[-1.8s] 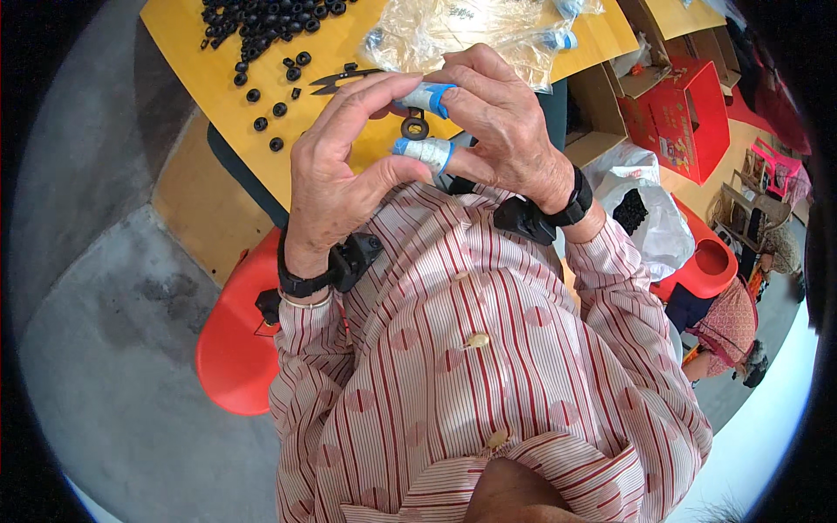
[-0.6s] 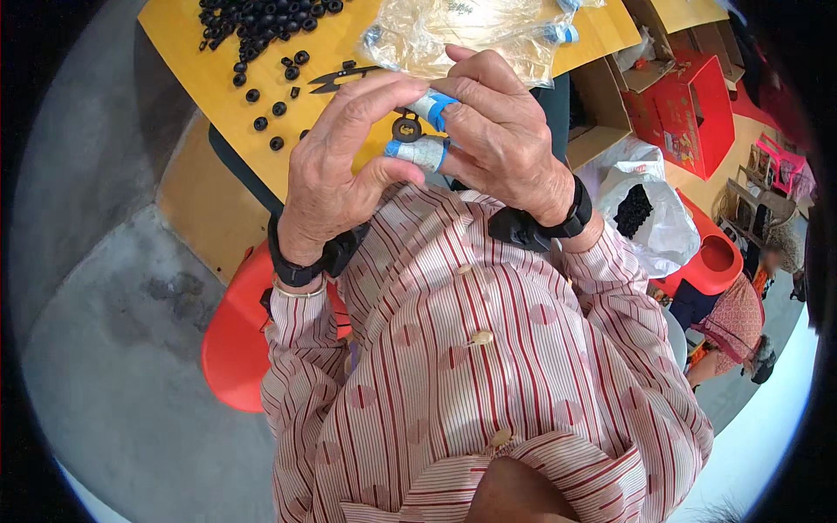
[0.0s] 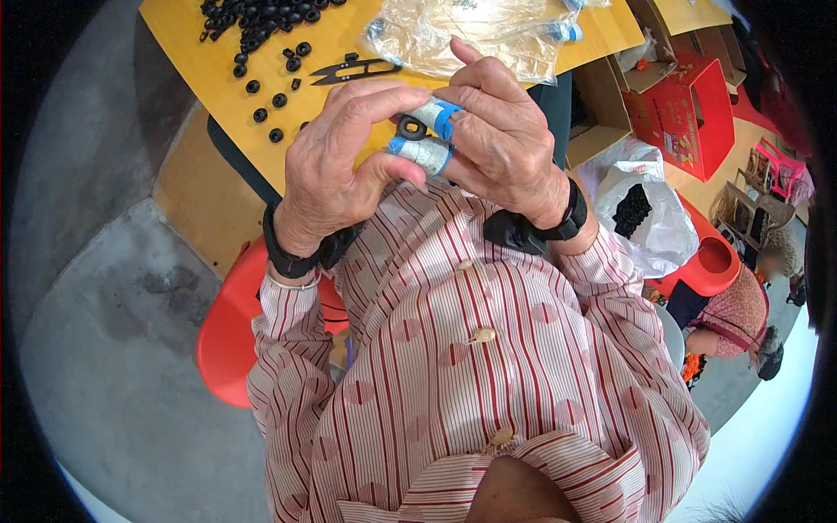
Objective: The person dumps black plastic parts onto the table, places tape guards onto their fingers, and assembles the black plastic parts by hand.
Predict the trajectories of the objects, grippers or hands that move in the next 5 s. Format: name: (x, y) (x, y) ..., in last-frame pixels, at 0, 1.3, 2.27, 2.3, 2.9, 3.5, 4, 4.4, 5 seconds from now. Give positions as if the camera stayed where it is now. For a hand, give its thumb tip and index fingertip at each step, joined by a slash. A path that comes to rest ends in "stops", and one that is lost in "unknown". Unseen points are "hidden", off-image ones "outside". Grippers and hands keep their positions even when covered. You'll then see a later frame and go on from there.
black plastic cord lock: (411, 127) (574, 83) hidden hidden hidden hidden hidden hidden hidden
round black cord lock body: (305, 127) (305, 127) (305, 127) (305, 127) (309, 124) (378, 112) (397, 121) stops
left hand: (434, 176)/(416, 91) (379, 139)/(375, 95) (281, 133)/(279, 128) (283, 134)/(281, 129) (324, 133)/(314, 111) (365, 128)/(364, 111) (383, 134)/(383, 122) stops
right hand: (405, 159)/(432, 121) (562, 99)/(577, 67) (623, 109)/(633, 93) (624, 107)/(634, 91) (609, 93)/(615, 78) (569, 63)/(574, 51) (520, 18)/(518, 4) (498, 22)/(491, 2) (509, 20)/(511, 6)

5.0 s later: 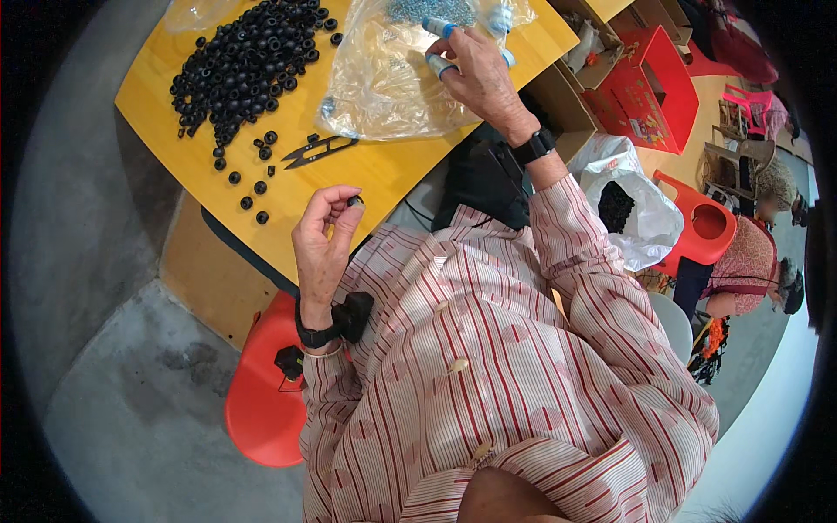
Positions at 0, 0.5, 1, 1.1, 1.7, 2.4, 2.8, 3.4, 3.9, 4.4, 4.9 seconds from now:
round black cord lock body: (354, 201) (327, 182) (333, 189) (338, 190) (357, 193) (370, 184) (373, 182) (366, 192) (361, 199) (269, 233) (270, 233)
left hand: (356, 208)/(352, 192) (323, 189)/(324, 166) (341, 203)/(330, 172) (347, 203)/(332, 173) (370, 203)/(350, 176) (366, 197)/(357, 173) (372, 195)/(366, 168) (374, 198)/(365, 172) (363, 211)/(357, 192) (277, 239)/(268, 225) (275, 240)/(263, 226)
right hand: (442, 65)/(440, 51) (433, 75)/(427, 20) (397, 147)/(369, 95) (392, 159)/(360, 108) (410, 178)/(365, 158) (399, 180)/(372, 161) (408, 169)/(370, 148) (413, 197)/(391, 186) (416, 186)/(384, 167) (392, 162)/(369, 153) (332, 198)/(315, 189)

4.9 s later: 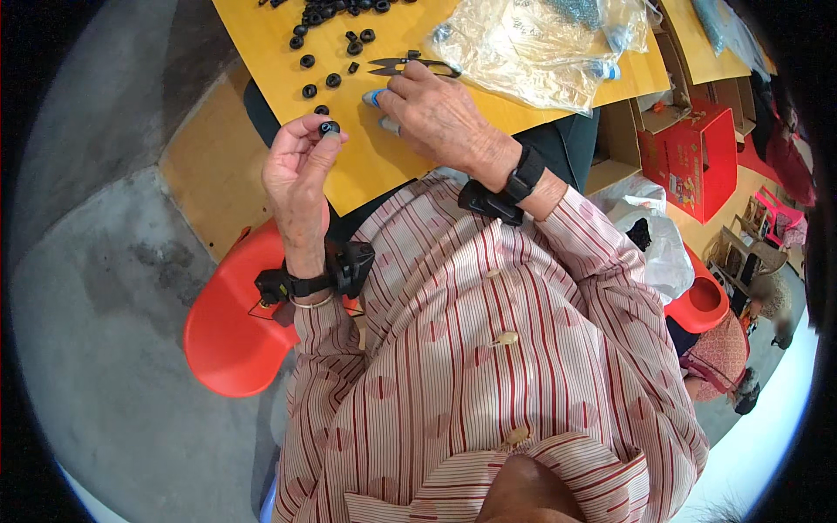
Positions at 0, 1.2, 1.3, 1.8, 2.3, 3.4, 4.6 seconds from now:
round black cord lock body: (330, 128) (400, 75) (400, 74) (417, 79) (437, 87) (460, 98) (471, 89)
small black cord lock plunger: hidden (417, 90) (416, 89) (430, 95) (467, 89) (473, 92) (467, 107)
left hand: (331, 138)/(322, 119) (405, 81)/(392, 64) (406, 83)/(392, 65) (418, 89)/(405, 63) (441, 94)/(432, 72) (466, 107)/(460, 87) (463, 101)/(468, 86)
right hand: (400, 122)/(388, 105) (438, 88)/(429, 53) (445, 89)/(438, 53) (444, 107)/(448, 51) (482, 95)/(487, 44) (491, 96)/(484, 48) (504, 120)/(496, 71)

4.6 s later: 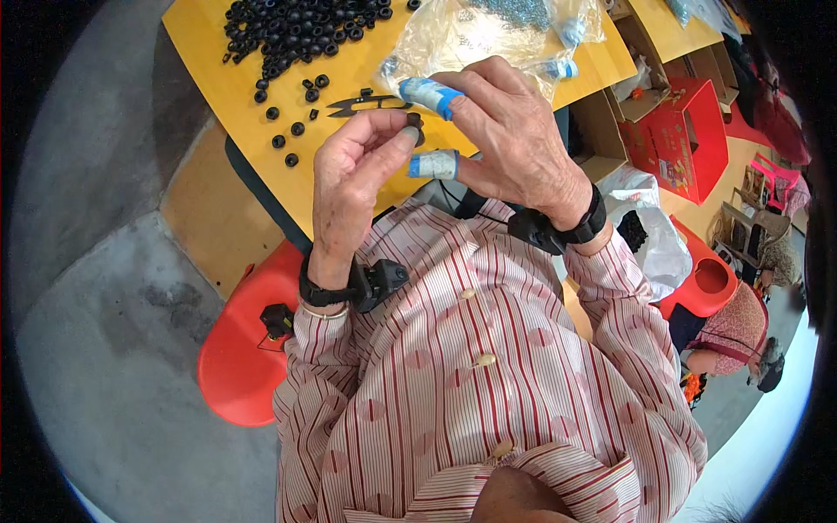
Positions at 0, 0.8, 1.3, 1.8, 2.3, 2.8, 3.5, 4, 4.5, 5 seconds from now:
round black cord lock body: (413, 122) (431, 129) (438, 135) (439, 147) (447, 158) (448, 166) (452, 172) (463, 164) (632, 134) hidden
small black cord lock plunger: (418, 137) (436, 145) (442, 149) (448, 133) (452, 143) (453, 153) (454, 166) hidden hidden hidden
left hand: (405, 136)/(412, 118) (421, 136)/(431, 131) (429, 141)/(439, 136) (411, 131)/(416, 108) (466, 218)/(453, 112) (466, 219)/(457, 122) (469, 226)/(453, 137) (464, 209)/(448, 121) (322, 172)/(320, 144) (293, 163)/(289, 156)
right hand: (454, 145)/(433, 100) (460, 156)/(450, 124) (459, 162)/(452, 126) (437, 161)/(464, 129) (439, 182)/(459, 138) (446, 193)/(456, 145) (443, 198)/(461, 158) (466, 178)/(476, 142) (620, 132)/(633, 123) (619, 141)/(627, 132)

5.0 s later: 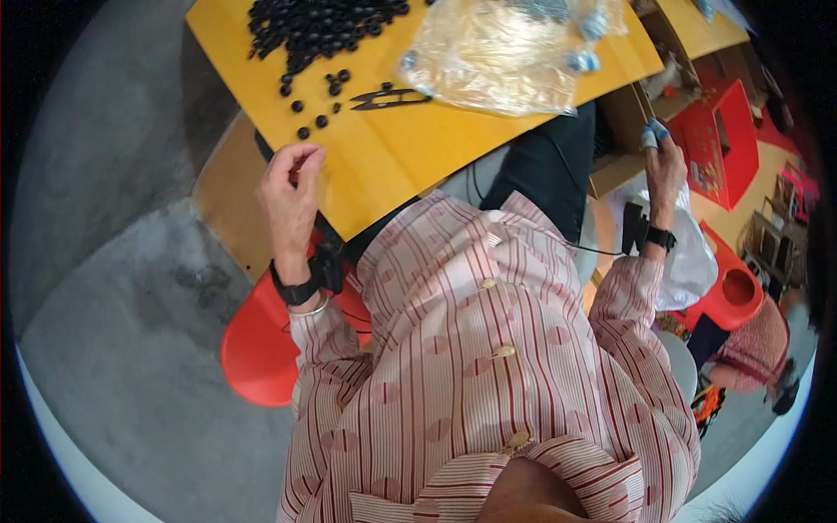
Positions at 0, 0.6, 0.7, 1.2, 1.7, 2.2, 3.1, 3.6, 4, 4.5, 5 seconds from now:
round black cord lock body: (303, 132) (309, 157) (312, 154) (382, 144) (402, 139) (394, 159) (420, 161) (422, 163) (407, 159) (414, 168) (397, 168)
left hand: (316, 156)/(313, 149) (324, 158)/(310, 149) (325, 158)/(312, 149) (381, 149)/(372, 139) (404, 149)/(397, 131) (413, 162)/(406, 134) (455, 171)/(421, 147) (453, 171)/(426, 150) (436, 162)/(421, 139) (425, 161)/(429, 137) (414, 170)/(421, 152)
right hand: (647, 138)/(655, 129) (633, 122)/(636, 111) (632, 122)/(635, 111) (580, 78)/(571, 59) (518, 54)/(518, 37) (520, 47)/(527, 40) (494, 156)/(475, 135) (477, 147)/(469, 120) (472, 167)/(448, 135) (460, 162)/(452, 144) (445, 169)/(423, 132)

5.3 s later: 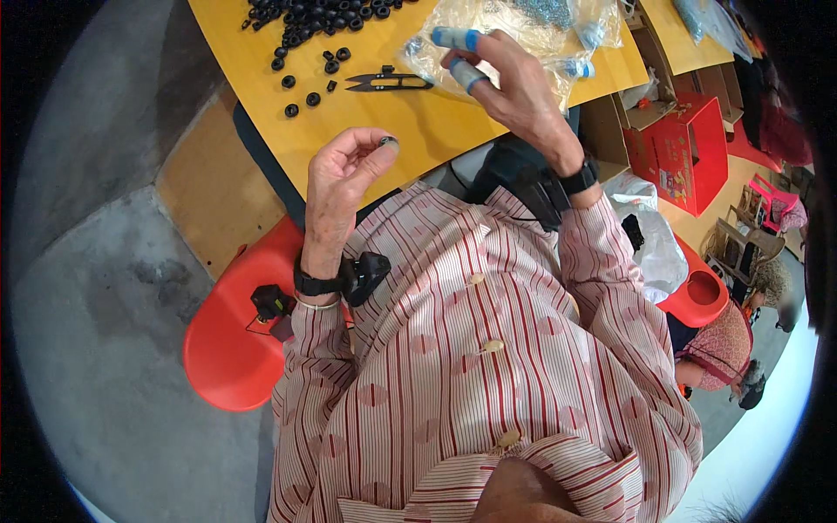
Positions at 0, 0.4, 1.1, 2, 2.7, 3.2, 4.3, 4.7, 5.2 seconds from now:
round black cord lock body: (388, 141) (381, 142) (356, 101) (401, 93) (439, 117) (446, 122) (443, 125) (446, 123) (447, 112)
small black cord lock plunger: (387, 68) (387, 77) (386, 95) (422, 112) (462, 107) (460, 114) (453, 121) (455, 118) (449, 130)
left hand: (391, 151)/(390, 138) (385, 152)/(383, 137) (363, 104)/(358, 94) (407, 98)/(394, 85) (449, 129)/(433, 114) (453, 133)/(437, 116) (445, 132)/(450, 113) (447, 130)/(453, 112) (439, 123)/(447, 115)
right hand: (456, 71)/(443, 47) (403, 74)/(382, 60) (397, 97)/(382, 57) (434, 121)/(430, 76) (478, 112)/(471, 63) (478, 117)/(468, 85) (508, 124)/(459, 98) (502, 120)/(470, 102) (486, 128)/(476, 93)

